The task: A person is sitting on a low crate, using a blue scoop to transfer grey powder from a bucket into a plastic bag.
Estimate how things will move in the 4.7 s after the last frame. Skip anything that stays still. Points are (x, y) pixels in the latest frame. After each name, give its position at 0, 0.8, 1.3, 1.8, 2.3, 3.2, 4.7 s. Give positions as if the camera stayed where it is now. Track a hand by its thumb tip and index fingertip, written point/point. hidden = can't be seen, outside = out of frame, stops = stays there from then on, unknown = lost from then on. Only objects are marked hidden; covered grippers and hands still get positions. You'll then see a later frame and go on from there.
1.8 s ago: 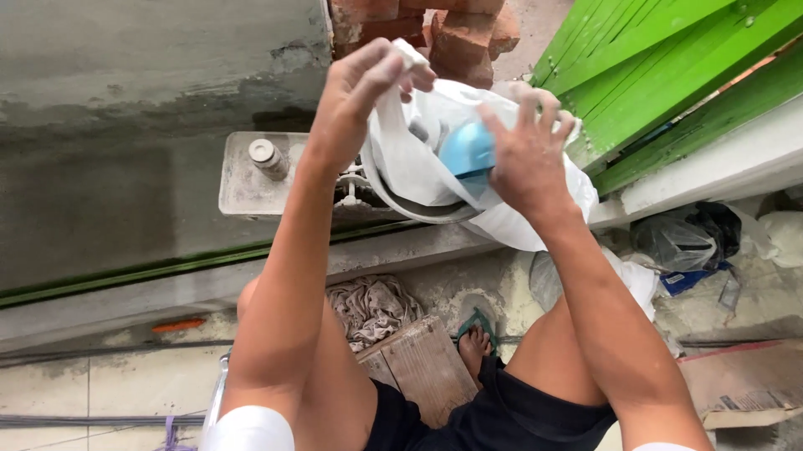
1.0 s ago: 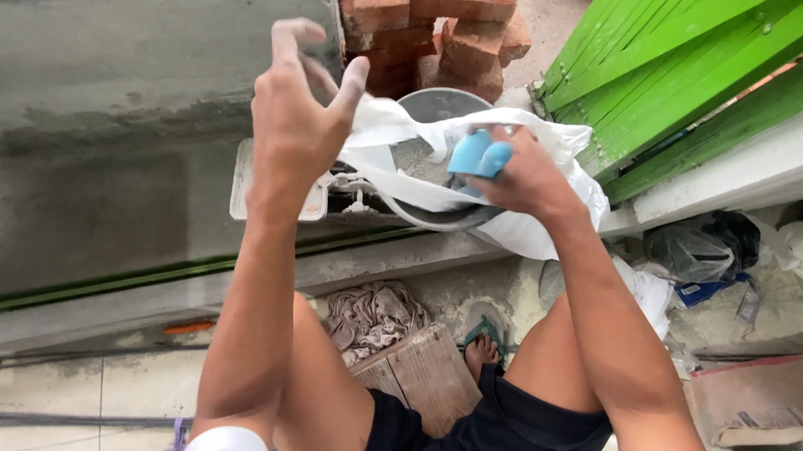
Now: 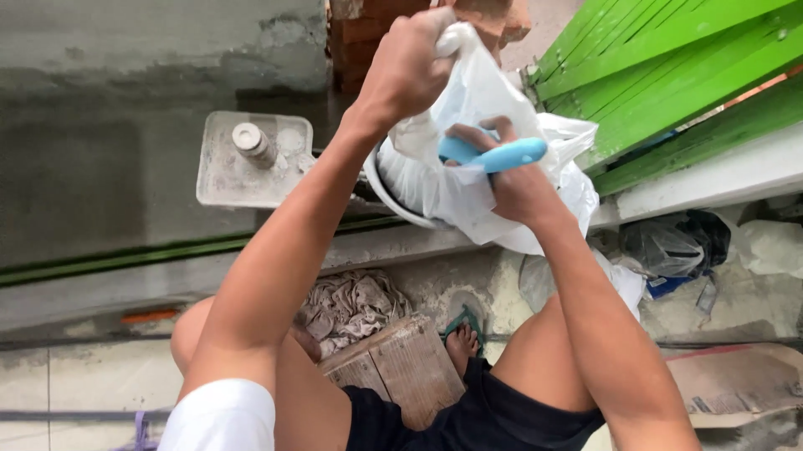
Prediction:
blue plastic scoop: (474, 153) (481, 149) (520, 131) (603, 144) (709, 198) (568, 186) (516, 124)
translucent white plastic bag: (454, 138) (434, 155) (432, 139) (443, 143) (440, 115) (430, 117) (466, 133)
white plastic bag of grey powder: (571, 200) (571, 200) (571, 200) (571, 200) (571, 200) (533, 194) (576, 218)
left hand: (440, 52)/(441, 54) (469, 90)/(449, 83) (428, 23)/(432, 27) (405, 20)/(416, 23) (361, 16)/(365, 6) (530, 255)/(526, 228) (424, 94)/(427, 112)
right hand: (457, 168)/(452, 134) (494, 123)/(470, 138) (560, 110)/(509, 111) (680, 135)/(599, 118) (802, 208)/(716, 173) (552, 191)/(571, 162) (505, 114)/(501, 73)

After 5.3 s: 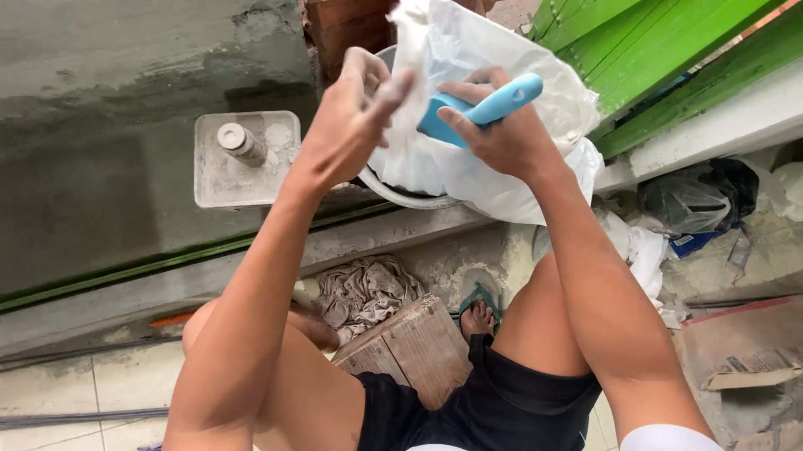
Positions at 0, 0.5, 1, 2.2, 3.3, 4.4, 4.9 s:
blue plastic scoop: (464, 115) (468, 128) (470, 122) (740, 113) (578, 148) (563, 99) (464, 108)
translucent white plastic bag: (470, 125) (481, 123) (482, 130) (477, 115) (477, 115) (425, 118) (420, 131)
white plastic bag of grey powder: (571, 182) (571, 182) (571, 182) (571, 182) (566, 171) (514, 156) (514, 156)
left hand: (406, 76)/(388, 91) (431, 99)/(406, 118) (423, 96)/(427, 118) (601, 238)/(630, 213) (542, 243)/(526, 226) (378, 28)/(405, 53) (386, 24)/(427, 40)
right hand: (444, 112)/(440, 92) (449, 111)/(444, 114) (483, 90)/(481, 116) outside/(755, 94) (560, 150)/(550, 153) (623, 121)/(632, 46) (445, 98)/(455, 93)

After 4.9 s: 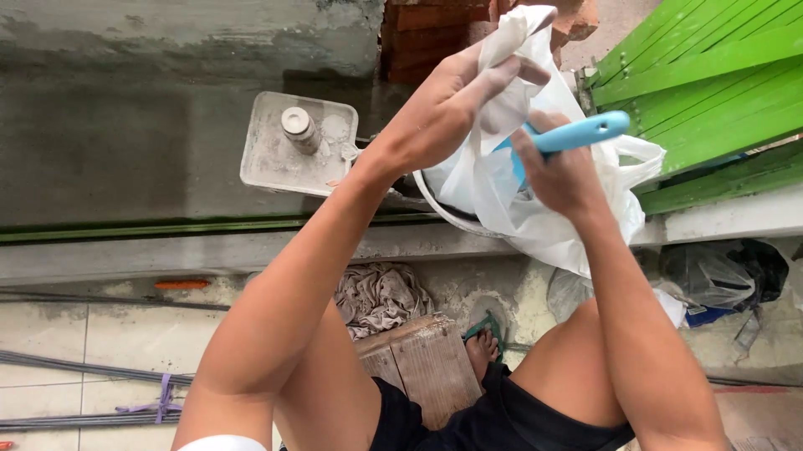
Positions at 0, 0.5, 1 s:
blue plastic scoop: (533, 145) (524, 167) (580, 142)
translucent white plastic bag: (496, 163) (508, 163) (521, 160)
left hand: (517, 60)/(546, 83) (532, 90)/(554, 104) (504, 62)/(536, 9)
right hand: (518, 132)/(525, 127) (527, 136)/(514, 139) (650, 121)/(578, 106)

